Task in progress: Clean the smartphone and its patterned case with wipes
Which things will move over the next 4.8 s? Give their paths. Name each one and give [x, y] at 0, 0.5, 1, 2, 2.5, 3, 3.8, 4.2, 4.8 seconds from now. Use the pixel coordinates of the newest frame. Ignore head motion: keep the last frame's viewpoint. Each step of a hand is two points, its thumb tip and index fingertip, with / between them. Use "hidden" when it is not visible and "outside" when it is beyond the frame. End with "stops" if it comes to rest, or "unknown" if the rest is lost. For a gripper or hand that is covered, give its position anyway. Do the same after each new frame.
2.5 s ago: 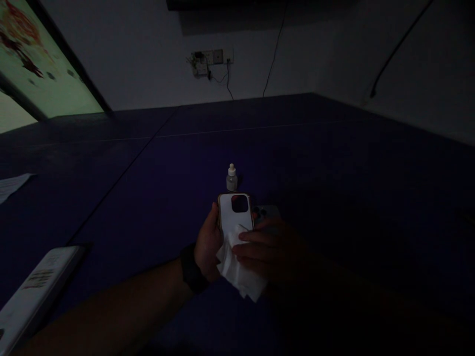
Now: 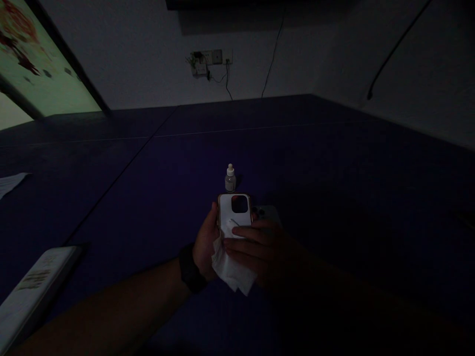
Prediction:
white wipe: [235, 259] [236, 248] [243, 237] [238, 255] [238, 239] [236, 254] [240, 252] [240, 250] [238, 261]
right hand: [244, 263]/[228, 250] [247, 254]/[232, 244] [255, 251]/[236, 237] [246, 266]/[229, 251] [245, 254]/[228, 238] [243, 261]/[227, 248] [247, 266]/[232, 250] [244, 264]/[229, 249] [246, 268]/[231, 258]

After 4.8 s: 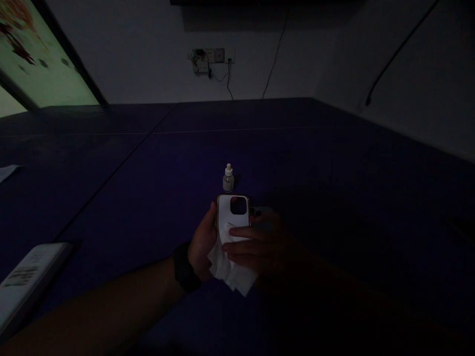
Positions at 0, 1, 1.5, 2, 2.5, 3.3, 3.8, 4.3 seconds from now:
white wipe: [233, 261] [234, 262] [237, 244] [232, 245] [234, 258] [238, 242] [232, 248] [236, 262]
right hand: [241, 269]/[226, 258] [242, 264]/[225, 255] [243, 264]/[228, 246] [240, 260]/[224, 244] [243, 271]/[227, 257] [245, 263]/[229, 244] [240, 259]/[224, 244] [241, 274]/[224, 261]

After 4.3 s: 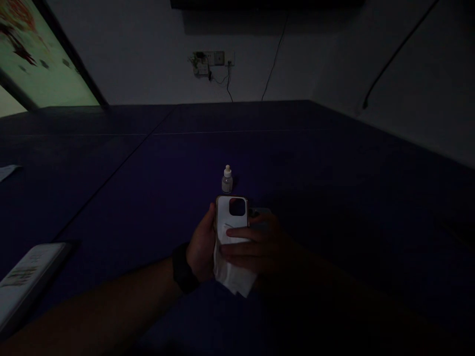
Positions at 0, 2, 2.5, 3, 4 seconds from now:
white wipe: [235, 263] [238, 259] [234, 244] [234, 271] [231, 256]
left hand: [219, 200]/[244, 209] [219, 201]/[244, 209] [220, 201]/[243, 207] [219, 200]/[247, 219] [218, 200]/[246, 207]
right hand: [239, 275]/[222, 262] [243, 270]/[228, 258] [241, 264]/[225, 248] [240, 278]/[224, 265] [238, 267]/[223, 255]

